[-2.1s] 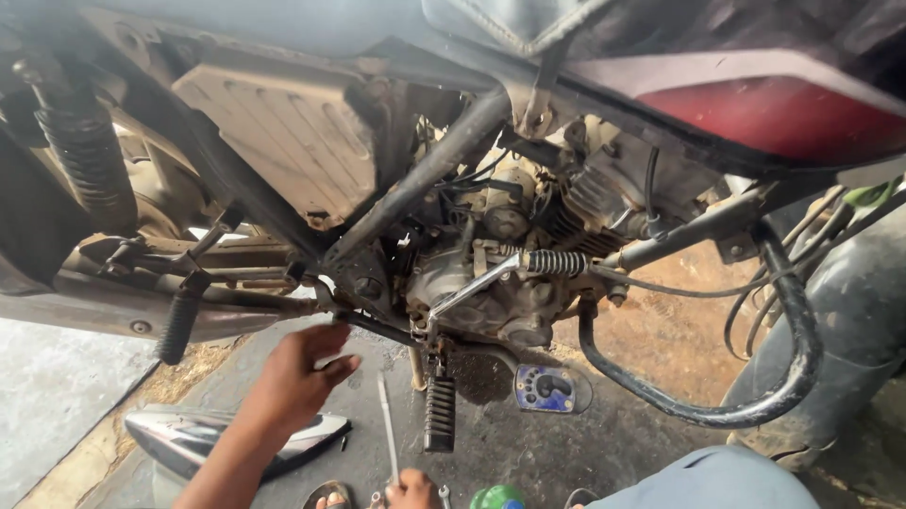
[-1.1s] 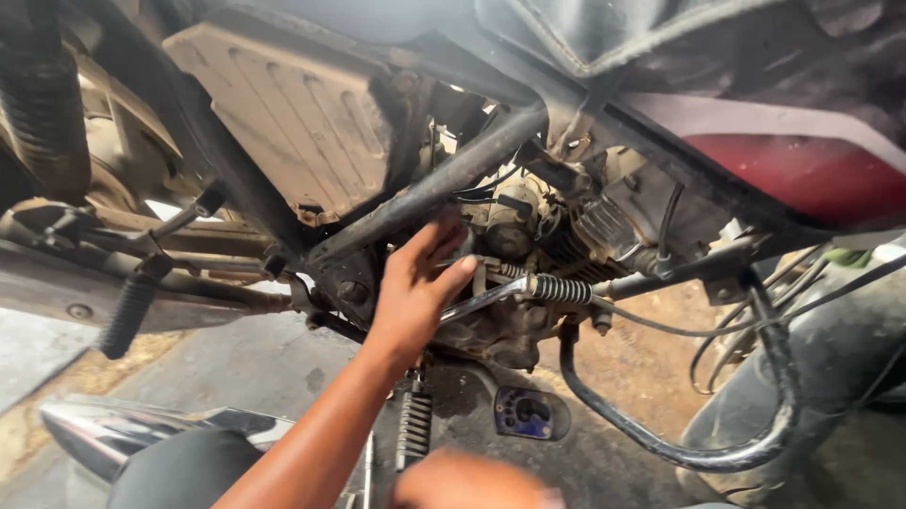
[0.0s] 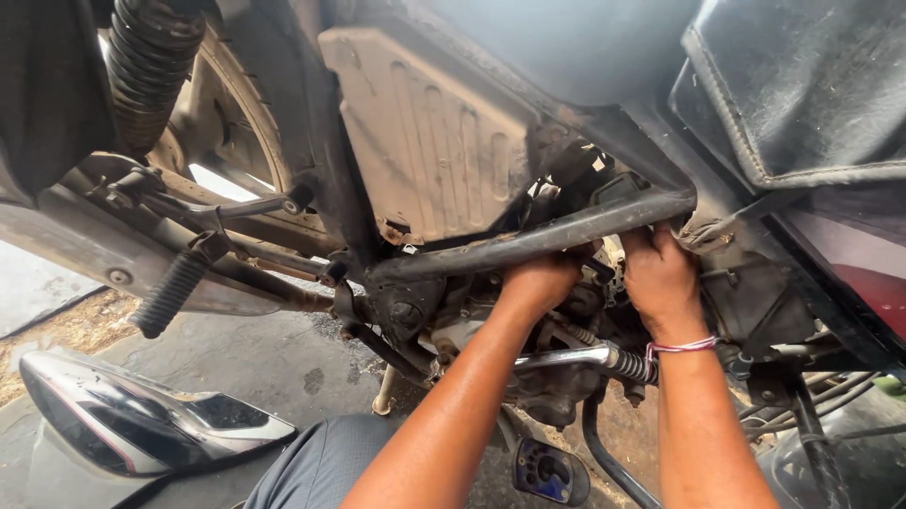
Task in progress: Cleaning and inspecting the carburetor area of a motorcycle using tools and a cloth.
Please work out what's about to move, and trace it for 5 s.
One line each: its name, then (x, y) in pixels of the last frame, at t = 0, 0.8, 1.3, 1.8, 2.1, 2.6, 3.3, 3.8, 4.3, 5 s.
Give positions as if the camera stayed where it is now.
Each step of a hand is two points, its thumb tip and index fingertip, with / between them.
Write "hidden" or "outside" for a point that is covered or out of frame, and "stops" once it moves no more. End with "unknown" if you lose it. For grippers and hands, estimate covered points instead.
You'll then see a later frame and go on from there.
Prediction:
metal carburetor: (573, 205) hidden hidden hidden hidden (596, 206) (594, 203) stops
left hand: (589, 247)/(576, 243) (574, 229)/(566, 224) (562, 232)/(564, 227) (593, 233)/(583, 217) (601, 238)/(578, 226) (588, 239)/(569, 233) (589, 241)/(570, 237) (585, 244)/(570, 239) (580, 249)/(573, 252) (578, 242)/(577, 235)
right hand: (628, 222)/(636, 208) (641, 213)/(663, 176) (640, 214)/(659, 173) (657, 205)/(668, 183) (645, 211)/(646, 189) (630, 241)/(616, 207) (620, 253)/(655, 209) (590, 225)/(624, 170) (590, 214)/(617, 170) (587, 226)/(621, 188)

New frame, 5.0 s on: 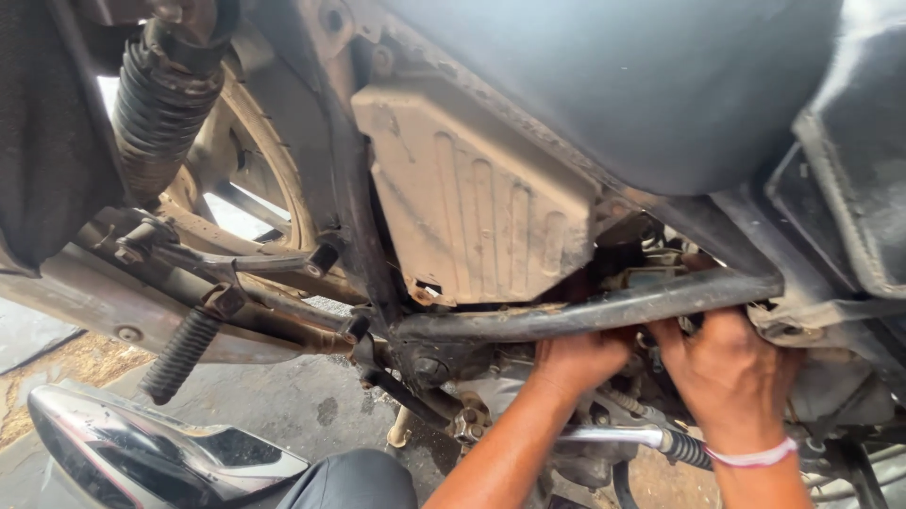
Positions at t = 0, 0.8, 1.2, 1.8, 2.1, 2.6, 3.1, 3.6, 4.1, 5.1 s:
metal carburetor: (648, 271) (652, 263) hidden hidden hidden hidden (613, 268) (622, 270) (626, 266) (609, 256)
left hand: (633, 312)/(629, 299) (614, 299)/(605, 271) (608, 299)/(597, 267) (603, 295)/(592, 291) (611, 303)/(600, 275) (645, 315)/(622, 288) (637, 314)/(610, 279) (636, 312)/(604, 290) (627, 307)/(607, 299) (622, 303)/(604, 296)
right hand: (649, 304)/(693, 264) (728, 340)/(737, 295) (689, 379)/(705, 341) (639, 366)/(651, 313) (645, 363)/(651, 323) (667, 361)/(659, 322) (782, 368)/(771, 344) (748, 308)/(742, 291) (725, 295)/(724, 269) (751, 177)/(713, 150)

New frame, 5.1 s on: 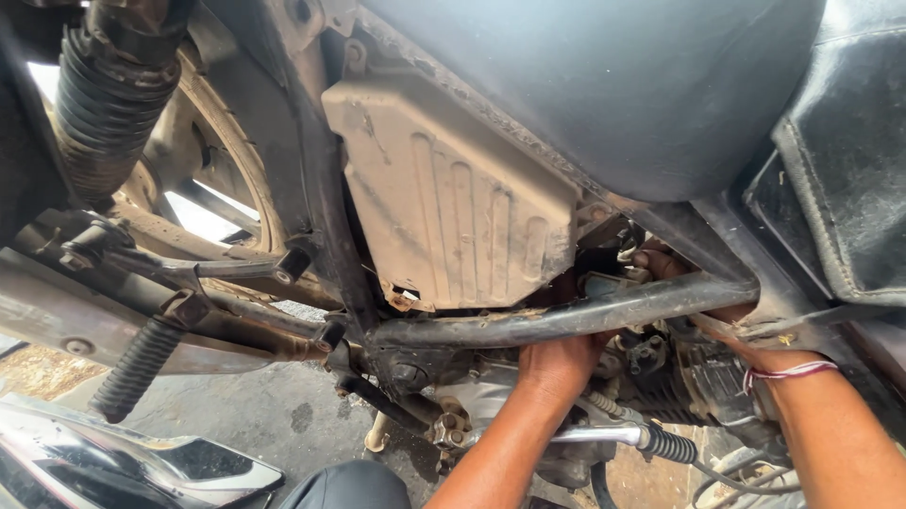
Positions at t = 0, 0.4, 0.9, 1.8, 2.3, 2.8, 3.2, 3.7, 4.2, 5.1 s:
metal carburetor: (609, 283) (617, 288) (615, 287) (614, 285) (621, 290) (630, 279) (626, 276) (613, 263) (596, 303) (630, 325)
left hand: (616, 324)/(597, 315) (630, 326)/(594, 280) (624, 328)/(590, 292) (628, 327)/(591, 286) (635, 333)/(599, 305) (650, 329)/(605, 285) (640, 325)/(603, 302) (642, 329)/(602, 296) (643, 316)/(583, 282) (661, 324)/(598, 293)
right hand: (768, 224)/(725, 189) (713, 202)/(685, 177) (692, 206)/(673, 186) (674, 262)/(671, 242) (657, 279)/(658, 261) (659, 275)/(665, 260) (667, 270)/(671, 252) (660, 221)/(670, 202) (660, 253)/(676, 231) (738, 426)/(735, 406)

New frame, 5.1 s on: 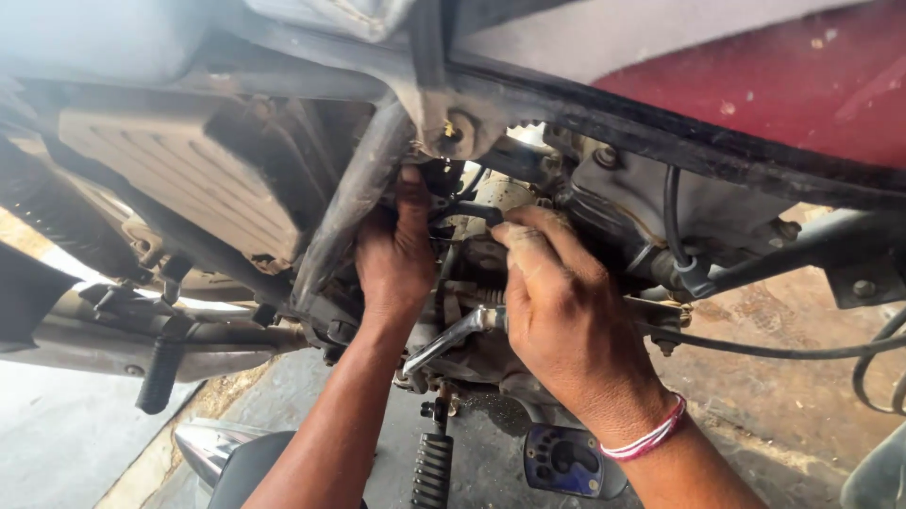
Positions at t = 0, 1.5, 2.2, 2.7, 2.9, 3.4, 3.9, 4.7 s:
metal carburetor: (432, 195) (398, 203) (401, 208) (397, 209) (395, 209) (420, 236) (456, 240) (520, 229)
left hand: (414, 178)/(407, 178) (414, 203)/(371, 187) (376, 194)/(377, 191) (362, 206)/(366, 180) (370, 208)/(368, 182) (357, 240)/(395, 258) (406, 270)/(420, 241) (511, 269)/(494, 259)
right hand: (511, 254)/(498, 231) (485, 175)/(468, 147) (447, 154)/(460, 158) (429, 151)/(434, 165) (412, 148)/(418, 157) (447, 157)/(459, 159) (469, 163)/(481, 210) (492, 235)/(546, 192)

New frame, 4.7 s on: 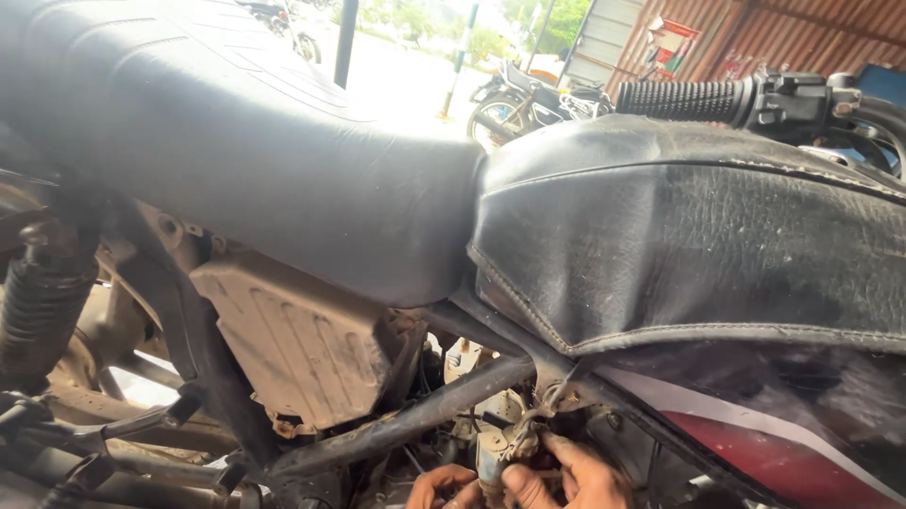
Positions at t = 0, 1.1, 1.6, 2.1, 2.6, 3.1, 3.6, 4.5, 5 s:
metal carburetor: (503, 460) (549, 456) (526, 466) (518, 462) (503, 444) stops
left hand: (474, 490)/(459, 477) (454, 508)/(452, 474) (472, 489)/(459, 452) (470, 475)/(461, 445) outside/(453, 450) (472, 504)/(462, 442) outside/(406, 502) outside outside
right hand: (515, 470)/(541, 442) (561, 463)/(555, 413) (547, 476)/(533, 418) (536, 478)/(530, 426) (566, 508)/(568, 469) outside/(565, 472) outside outside/(531, 500) outside

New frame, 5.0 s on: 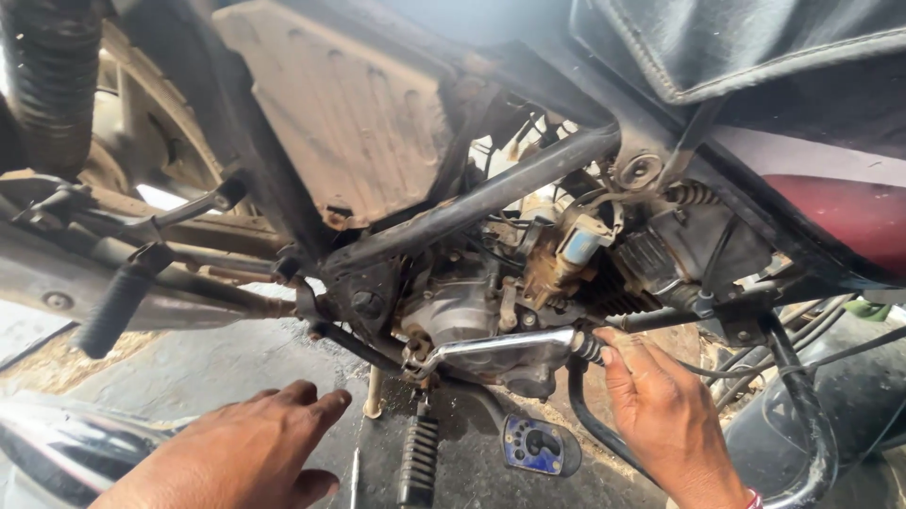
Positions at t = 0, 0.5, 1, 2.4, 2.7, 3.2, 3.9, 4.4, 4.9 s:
left hand: (320, 496)/(333, 409) (259, 412)/(242, 355) (341, 479)/(327, 401) outside outside outside outside (659, 360)/(627, 341) (659, 488)/(601, 448)
right hand: (607, 358)/(603, 333) (603, 394)/(604, 385) outside outside outside outside outside (688, 484)/(662, 439) outside

